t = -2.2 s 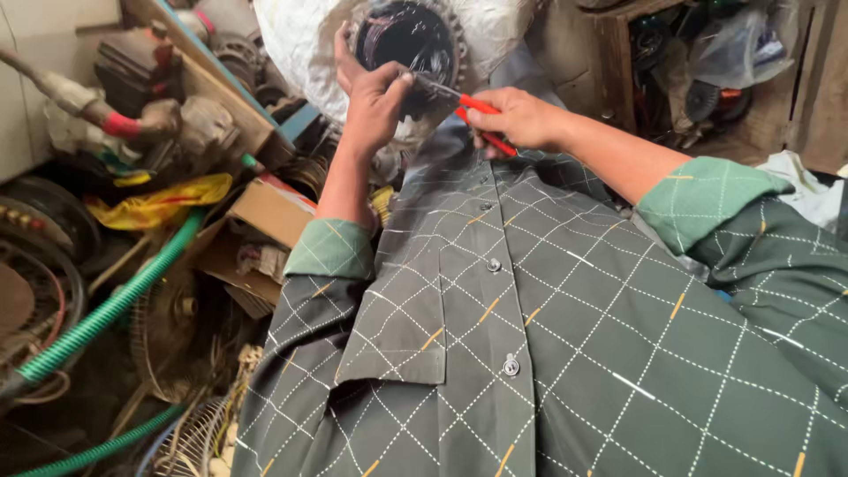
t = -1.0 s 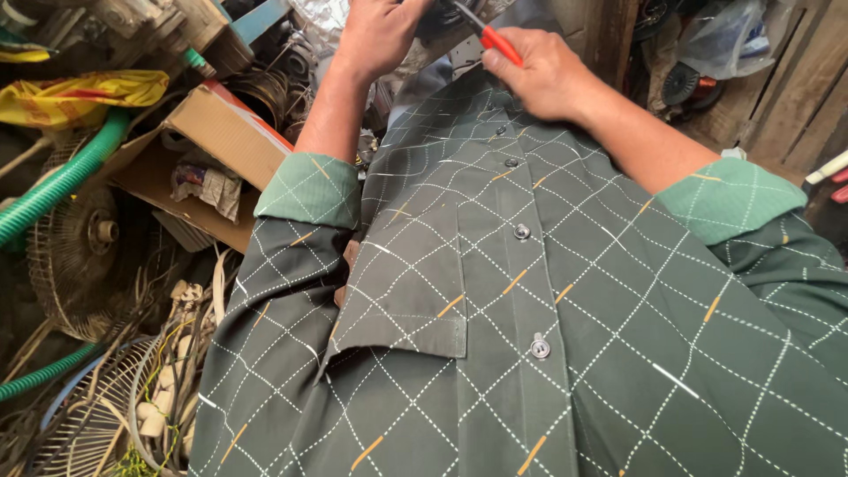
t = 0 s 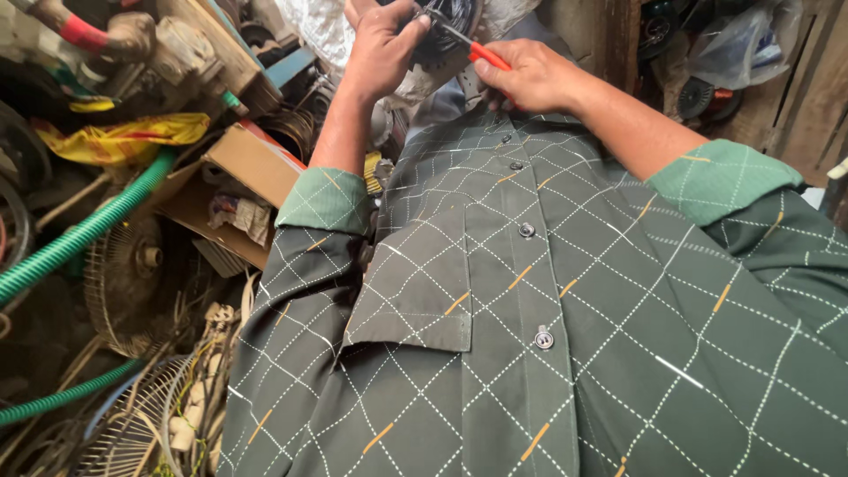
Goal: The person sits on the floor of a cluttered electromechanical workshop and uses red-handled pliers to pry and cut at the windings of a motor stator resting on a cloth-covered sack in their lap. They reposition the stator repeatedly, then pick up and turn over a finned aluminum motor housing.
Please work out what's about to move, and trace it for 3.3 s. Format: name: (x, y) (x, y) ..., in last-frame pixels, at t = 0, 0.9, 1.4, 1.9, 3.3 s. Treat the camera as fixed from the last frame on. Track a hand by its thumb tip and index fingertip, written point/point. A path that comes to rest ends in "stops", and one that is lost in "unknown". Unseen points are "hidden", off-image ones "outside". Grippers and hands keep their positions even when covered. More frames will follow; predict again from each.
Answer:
black finned motor stator: (435, 27) outside outside (419, 2) (429, 18)
red-handled needle-nose pliers: (480, 52) outside (456, 19) (480, 70) (534, 28)
left hand: (424, 22)/(417, 29) (421, 54)/(407, 34) (447, 39)/(426, 22) (426, 54)/(414, 21) (435, 8)/outside
right hand: (477, 67)/(486, 84) (428, 21)/outside unknown

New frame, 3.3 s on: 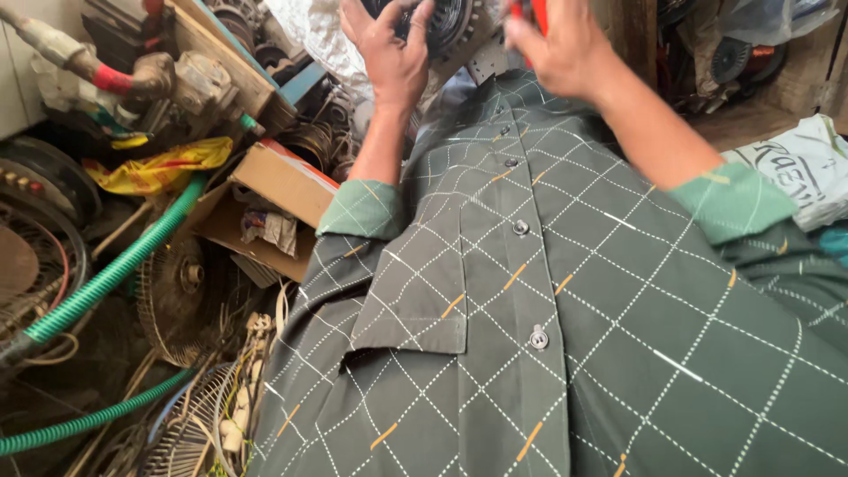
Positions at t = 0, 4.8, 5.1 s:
black finned motor stator: (427, 19) (444, 44) (440, 41)
red-handled needle-nose pliers: (530, 16) (497, 54) (495, 54)
left hand: (431, 8)/(416, 0) (424, 25)/(417, 34) (428, 21)/(423, 23)
right hand: (517, 32)/(513, 14) (499, 75)/(505, 41) (495, 71)/(492, 75)

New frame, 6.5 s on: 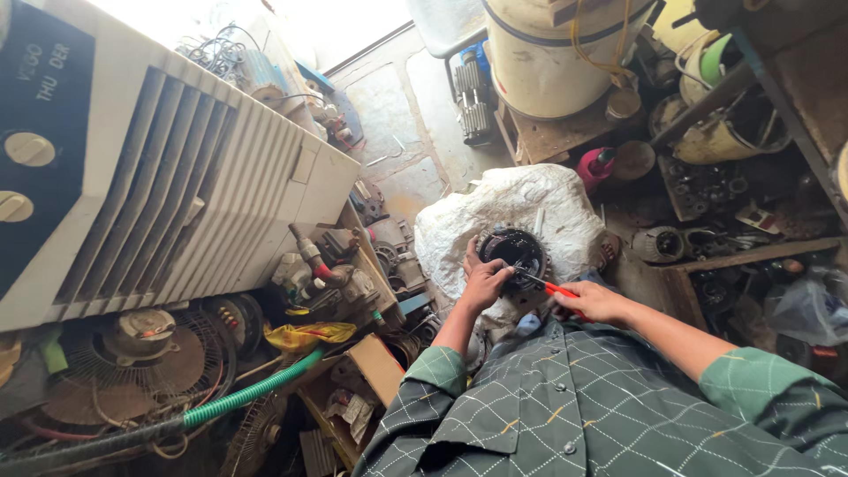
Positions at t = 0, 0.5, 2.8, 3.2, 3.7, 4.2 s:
red-handled needle-nose pliers: (553, 288) (553, 281) (631, 314) outside outside hidden
left hand: (518, 266)/(515, 267) (519, 266)/(515, 265) (510, 259)/(497, 244) (468, 250)/(453, 233) (462, 284)/(443, 245) (494, 280)/(465, 244)
right hand: (553, 295)/(549, 306) (552, 291)/(552, 285) (627, 315)/(615, 318) outside outside (834, 347)/(847, 334)

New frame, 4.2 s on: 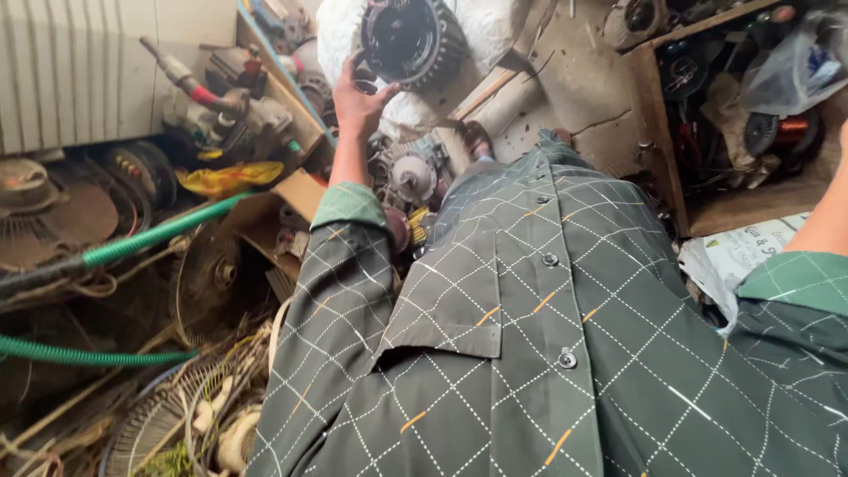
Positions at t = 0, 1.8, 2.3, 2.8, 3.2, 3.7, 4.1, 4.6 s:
black finned motor stator: (408, 40) hidden hidden (423, 63) (417, 40) (422, 41) stops
cream-and-red-handled cutting pliers: hidden (456, 78) (448, 83) (442, 88) (404, 66) (482, 69) (473, 46) (478, 38)
right hand: (790, 101)/(812, 83) (507, 129)/(489, 92) (471, 116)/(474, 86) (460, 112)/(463, 91) (442, 115)/(432, 91) (515, 119)/(501, 82) (495, 124)/(514, 60) (513, 116)/(517, 28)

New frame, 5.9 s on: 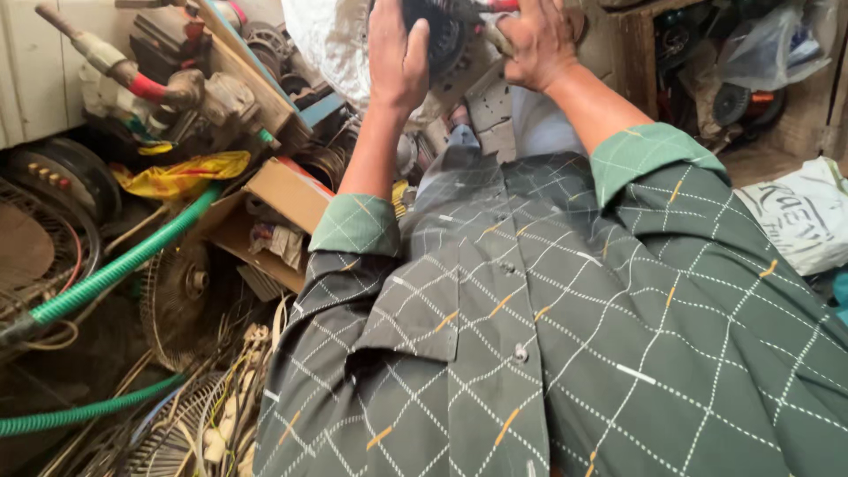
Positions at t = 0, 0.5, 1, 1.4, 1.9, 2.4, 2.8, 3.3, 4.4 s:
black finned motor stator: (431, 34) (415, 20) (435, 52) (413, 23) (421, 37) (429, 48) (427, 59) (449, 61) (388, 26)
cream-and-red-handled cutting pliers: (494, 16) (509, 25) (730, 114) outside outside stops
left hand: (423, 28)/outside (451, 37)/outside (487, 74)/(456, 18) (427, 38)/outside (410, 65)/(380, 96) (429, 60)/(415, 92) (417, 75)/(412, 97) (427, 44)/(412, 46) (352, 117)/(332, 105)
right hand: (507, 53)/(501, 34) (505, 45)/(509, 33) (667, 142)/(685, 125) outside (562, 25)/(596, 1) (450, 47)/(469, 13) (455, 46)/(468, 36) (438, 100)/(465, 113) outside

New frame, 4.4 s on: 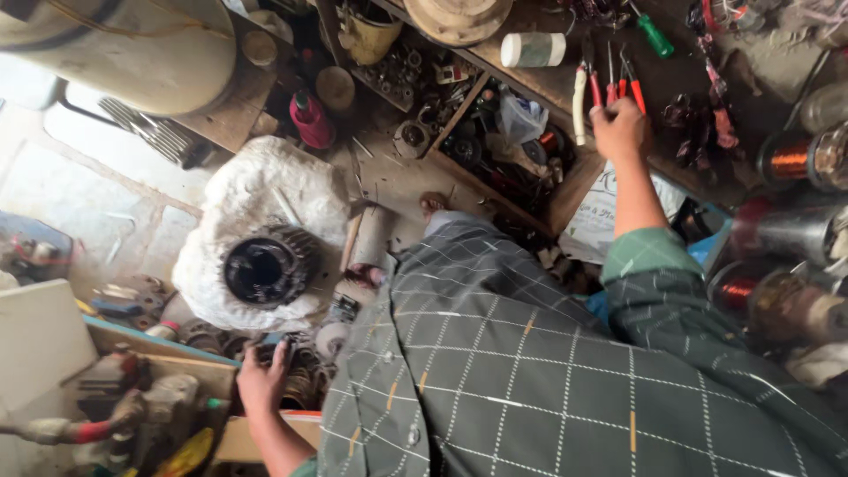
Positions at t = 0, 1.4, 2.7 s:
black finned motor stator: (270, 266) (304, 245) (322, 267)
red-handled screwdriver: (611, 85) (288, 307) (301, 272)
left hand: (278, 341)/(260, 343) (292, 265)/(251, 270) (313, 291)/(289, 285)
right hand: (588, 101)/(603, 108) (344, 280)/(331, 272) (345, 257)/(357, 253)

